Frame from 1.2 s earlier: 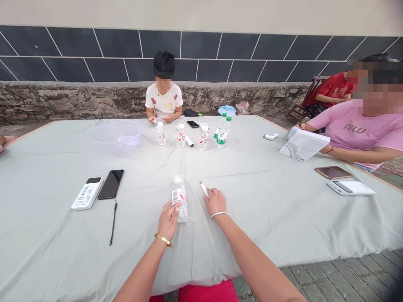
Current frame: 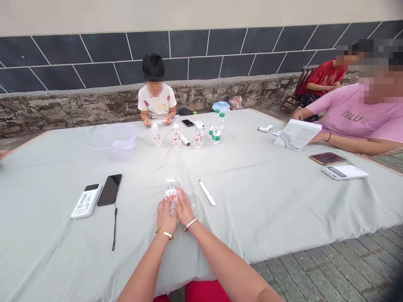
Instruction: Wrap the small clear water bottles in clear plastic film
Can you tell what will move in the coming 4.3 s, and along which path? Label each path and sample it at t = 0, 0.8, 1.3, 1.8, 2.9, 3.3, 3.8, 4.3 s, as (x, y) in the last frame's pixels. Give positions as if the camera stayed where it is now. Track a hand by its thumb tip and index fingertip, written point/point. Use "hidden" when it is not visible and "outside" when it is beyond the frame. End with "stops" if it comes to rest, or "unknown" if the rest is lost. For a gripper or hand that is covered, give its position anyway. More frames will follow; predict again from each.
small clear water bottle with red label: (171, 195) (163, 203) (174, 197) (188, 194) (193, 191) (188, 184) (192, 178) (193, 178)
clear plastic film sheet: (185, 196) (174, 202) (164, 205) (164, 200) (163, 215) (157, 210) (166, 212) (151, 223)
left hand: (174, 206)/(172, 196) (155, 201)/(155, 203) (151, 196)/(153, 198) (148, 197)/(150, 199) (141, 225)/(144, 226) (134, 215)/(135, 223) (142, 233)/(140, 238) (148, 208)/(144, 218)
right hand: (173, 199)/(172, 187) (182, 193)/(181, 187) (174, 199)/(171, 192) (183, 193)/(189, 182) (186, 194)/(197, 178) (185, 188)/(195, 175) (189, 187)/(197, 175) (162, 238)/(159, 233)

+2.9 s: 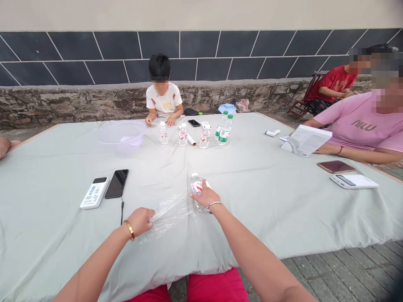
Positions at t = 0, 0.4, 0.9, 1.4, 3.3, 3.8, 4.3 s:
small clear water bottle with red label: (198, 191) (194, 184) (198, 178) (200, 178) (200, 178) (192, 167) hidden
clear plastic film sheet: (169, 213) (163, 208) (171, 210) (159, 219) (132, 135) (129, 136) (129, 136)
left hand: (147, 221)/(150, 222) (141, 211)/(141, 218) (148, 229)/(146, 233) (157, 204)/(153, 213) (131, 137)/(130, 136) (155, 186)/(155, 180) (157, 198)/(159, 186)
right hand: (192, 194)/(203, 179) (191, 187)/(201, 176) (196, 187)/(204, 175) (168, 235)/(165, 230) (209, 194)/(211, 188) (189, 176)/(194, 170) unknown

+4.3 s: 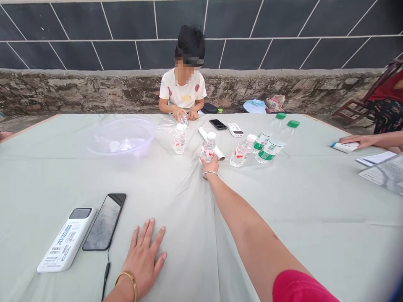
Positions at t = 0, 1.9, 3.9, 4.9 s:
small clear water bottle with red label: (179, 139) outside hidden outside
white utility knife: (262, 269) (262, 269) (245, 266) (255, 274)
clear plastic film sheet: (179, 139) (184, 292) hidden outside
left hand: (160, 250)/(165, 228) (173, 285)/(177, 266) unknown

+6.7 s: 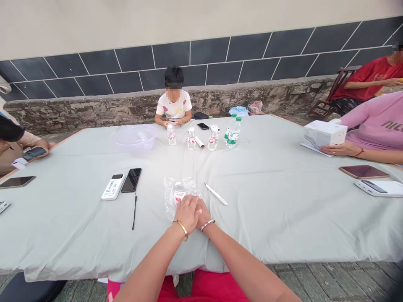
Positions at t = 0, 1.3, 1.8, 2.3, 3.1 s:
small clear water bottle with red label: (179, 195) (153, 200) (145, 205) (157, 200) (174, 202)
clear plastic film sheet: (178, 193) (176, 202) (174, 203) (175, 201) (171, 214)
left hand: (197, 209)/(197, 197) (159, 208)/(152, 197) (142, 208)/(138, 202) (160, 209)/(156, 200) (161, 203)/(163, 205)
right hand: (187, 209)/(184, 199) (191, 204)/(188, 198) (200, 194)/(199, 192) (182, 196)/(181, 194) (168, 208)/(176, 190)

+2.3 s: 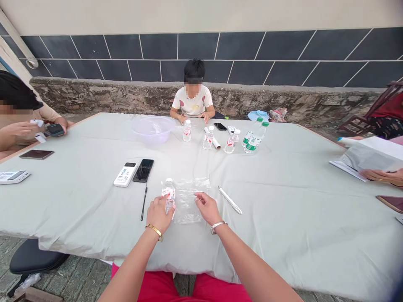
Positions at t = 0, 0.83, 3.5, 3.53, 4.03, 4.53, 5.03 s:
small clear water bottle with red label: (168, 195) (185, 201) (215, 177) stops
clear plastic film sheet: (188, 200) (180, 213) hidden hidden (183, 226) (168, 188) (153, 139)
left hand: (172, 206)/(167, 195) (172, 200)/(173, 202) unknown
right hand: (196, 197)/(194, 194) (180, 206)/(188, 189) unknown

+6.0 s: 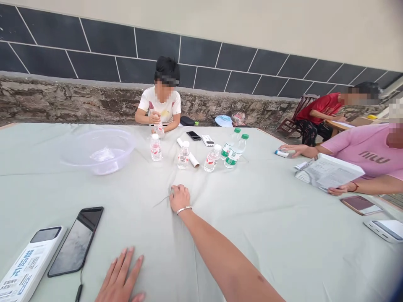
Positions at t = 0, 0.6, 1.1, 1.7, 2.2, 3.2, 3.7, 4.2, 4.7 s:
small clear water bottle with red label: (156, 148) (156, 148) (157, 146) (152, 162) (176, 261) (171, 260) (184, 262) (183, 266) (183, 271)
white utility knife: (223, 252) (223, 252) (223, 252) (223, 252) (223, 252) (215, 240) (218, 244) (218, 287) (237, 253)
left hand: (139, 285)/(143, 257) (133, 299)/(141, 266) outside/(142, 264) (141, 300)/(142, 263) (136, 293)/(140, 262) outside/(162, 274) outside/(183, 278) unknown
right hand: (173, 194)/(172, 188) (164, 195)/(164, 186) (151, 160)/(160, 150) (148, 167)/(156, 158) (165, 296)/(166, 280) (215, 252)/(212, 239) (227, 254)/(223, 247) (229, 300)/(219, 294) (245, 264)/(237, 250)

